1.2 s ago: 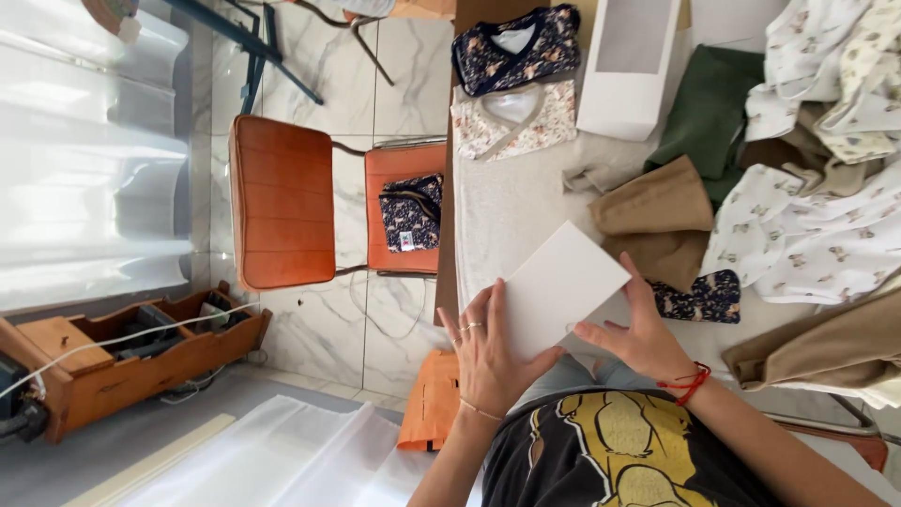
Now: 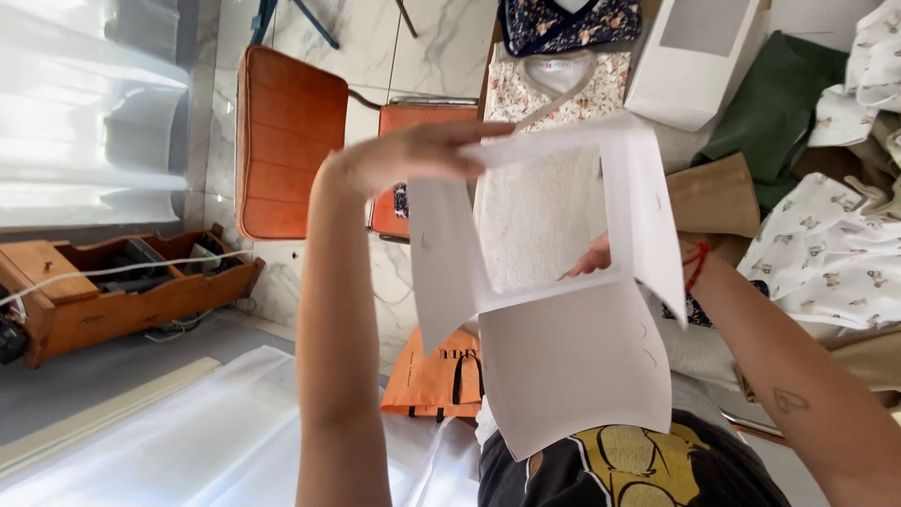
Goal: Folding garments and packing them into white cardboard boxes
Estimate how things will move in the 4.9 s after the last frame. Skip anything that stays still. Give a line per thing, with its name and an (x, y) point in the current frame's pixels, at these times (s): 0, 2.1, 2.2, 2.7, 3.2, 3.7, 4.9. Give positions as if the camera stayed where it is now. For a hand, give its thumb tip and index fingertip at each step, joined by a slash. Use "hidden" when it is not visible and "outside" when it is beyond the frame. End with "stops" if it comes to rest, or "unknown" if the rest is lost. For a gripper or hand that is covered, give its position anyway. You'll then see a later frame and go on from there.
white cardboard box with window lid: (549, 289) (574, 222) (574, 222) (588, 234) (593, 222) (580, 224) (580, 224)
folded navy floral cloth with label: (401, 200) hidden hidden (588, 313) (589, 299) (567, 291) (572, 281)
right hand: (624, 230)/(612, 211) (593, 316)/(573, 285) (623, 328)/(570, 287) (618, 319)/(619, 306) (615, 295)/(618, 288) (573, 297)/(589, 271) (620, 327)/(559, 270)

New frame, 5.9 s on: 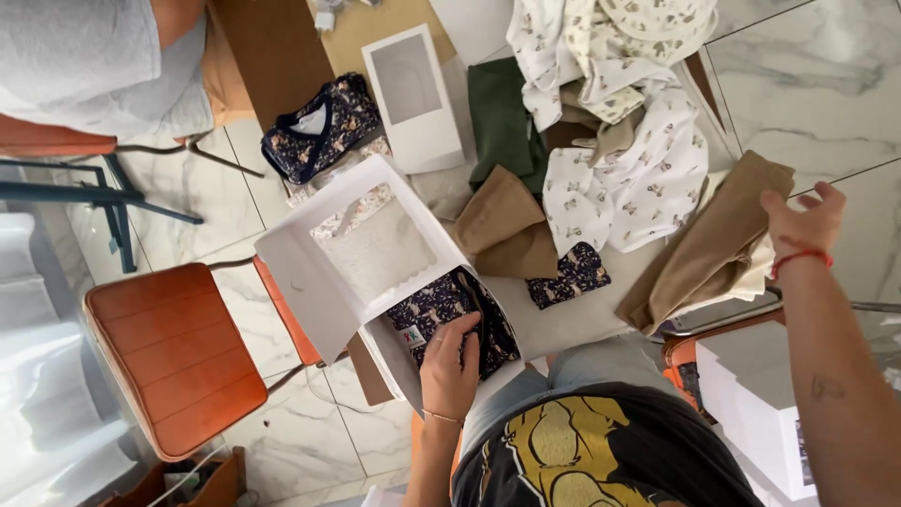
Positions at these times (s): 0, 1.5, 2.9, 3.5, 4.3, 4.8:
folded navy floral cloth with label: (448, 318) (432, 329) stops
tan baby pants: (711, 242) (555, 304) (565, 357) (621, 301) (566, 261) (564, 257)
left hand: (470, 334)/(477, 315) (587, 360)/(556, 325) (534, 364)/(499, 341) (578, 354)/(552, 336) (513, 275)/(511, 300) (548, 291)/(496, 234)
right hand: (765, 194)/(812, 187) (584, 318)/(584, 294) (611, 394)/(607, 419) (645, 315)/(641, 275) (646, 259)/(644, 255) (650, 280)/(629, 240)

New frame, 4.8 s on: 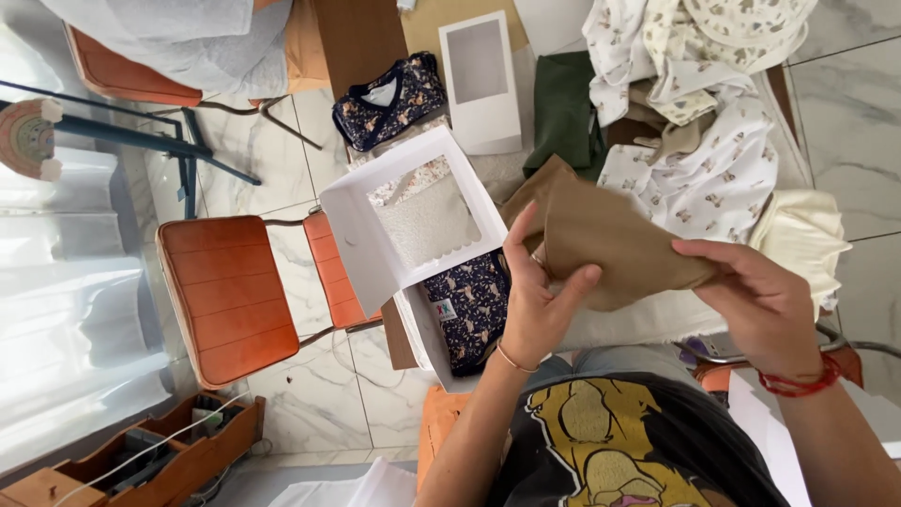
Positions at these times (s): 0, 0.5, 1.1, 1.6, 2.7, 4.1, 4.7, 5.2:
white cardboard box with window lid: (436, 268) (436, 268) (436, 268) (436, 268) (436, 268) (430, 272) (377, 318) (376, 308)
folded navy floral cloth with label: (472, 307) (472, 307) (472, 307) (472, 307) (472, 307) (472, 307) (394, 297) (367, 290)
tan baby pants: (612, 246) (558, 376) (425, 333) (459, 330) (407, 342) (407, 342) (385, 372) (393, 365)
tan knotted baby hat: (535, 187) (535, 187) (535, 187) (535, 187) (521, 314) (466, 332) (434, 354) (422, 348)
left hand: (592, 274)/(549, 216) (520, 383)/(517, 361) (402, 390)/(388, 369) (468, 362)/(464, 342) (500, 366)/(483, 350) (409, 345)/(403, 318) (393, 380)/(382, 361) (389, 376)/(376, 357)
right hand: (696, 280)/(680, 238) (583, 418)/(569, 356) (456, 369)/(432, 358) (542, 289)/(547, 292) (560, 331)/(548, 306) (490, 284)/(490, 246) (394, 105)/(404, 118) (392, 87)/(415, 89)

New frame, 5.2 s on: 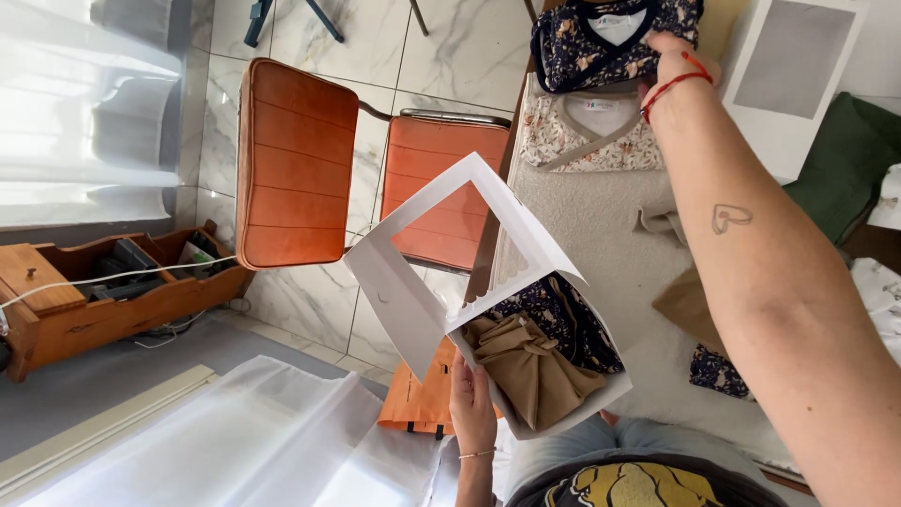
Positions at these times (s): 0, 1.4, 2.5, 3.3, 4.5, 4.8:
white cardboard box with window lid: (500, 296) (527, 276) stops
folded navy floral cloth with label: (560, 313) (577, 397) (577, 397) hidden hidden hidden
folded navy floral wrap top: (612, 39) (802, 266) (571, 330) (584, 332) stops
folded navy floral top with tan collar: (719, 372) (719, 372) (719, 372) (725, 382) (745, 378) (763, 375)
left hand: (477, 369)/(466, 339) (492, 366)/(475, 360) (510, 398)/(514, 351) (638, 438)/(636, 419) (848, 500)/(864, 454) outside/(891, 488)
right hand: (649, 37)/(665, 52) (775, 294)/(805, 273) (563, 374)/(561, 339) (750, 403)/(744, 388) outside outside

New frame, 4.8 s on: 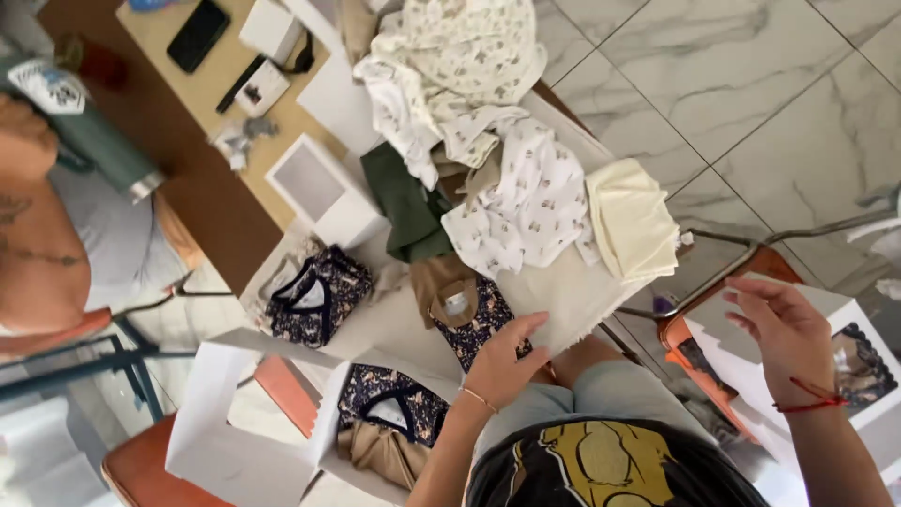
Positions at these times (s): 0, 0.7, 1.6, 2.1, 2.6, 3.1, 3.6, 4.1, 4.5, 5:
tan baby pants with white label: hidden hidden outside outside outside outside (562, 71) (506, 118) (506, 110) (508, 104)
navy floral bodysuit with navy trim: hidden hidden hidden hidden hidden outside (620, 161) (536, 241) (536, 241) (525, 232)
navy floral blanket with navy edging: hidden hidden outside outside outside outside outside (438, 49) stops
left hand: (546, 345)/(545, 311) (622, 276)/(622, 248) (573, 90)/(570, 95) unknown
right hand: (741, 290)/(735, 288) (733, 285)/(725, 271) outside outside outside outside (597, 134)/(605, 138) (522, 186)/(530, 165) (495, 194)/(475, 138) (501, 182)/(480, 140)

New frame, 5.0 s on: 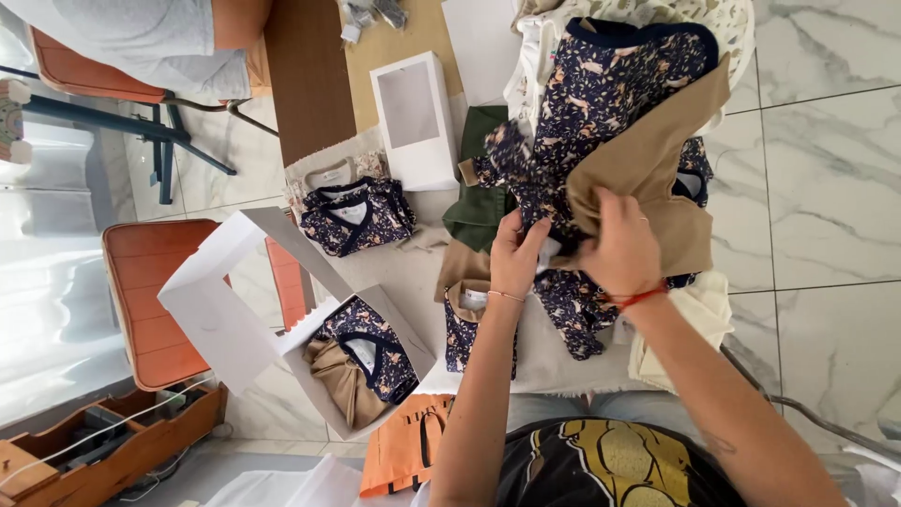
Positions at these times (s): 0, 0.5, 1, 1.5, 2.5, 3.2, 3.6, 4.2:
tan baby pants with white label: (648, 176) (827, 187) (764, 196) (729, 187) (667, 172) stops
navy floral bodysuit with navy trim: (577, 303) (620, 243) (701, 245) (863, 190) (655, 257) stops
navy floral romper with tan collar and cuffs: (514, 169) (514, 169) (514, 169) (619, 233) (528, 389) (533, 326) (582, 332) (555, 321)
left hand: (546, 222)/(541, 223) (535, 212)/(527, 203) (659, 259)/(668, 243) (557, 241)/(550, 247) (413, 341)/(449, 345) (401, 397)/(380, 376) (490, 394)/(481, 374) (474, 345)/(465, 349)
right hand: (587, 241)/(595, 190) (880, 243)/(895, 245) (719, 257)/(742, 217) outside (634, 382)/(657, 383) (819, 377)/(824, 367) (750, 392)/(739, 381) (720, 348)/(723, 350)

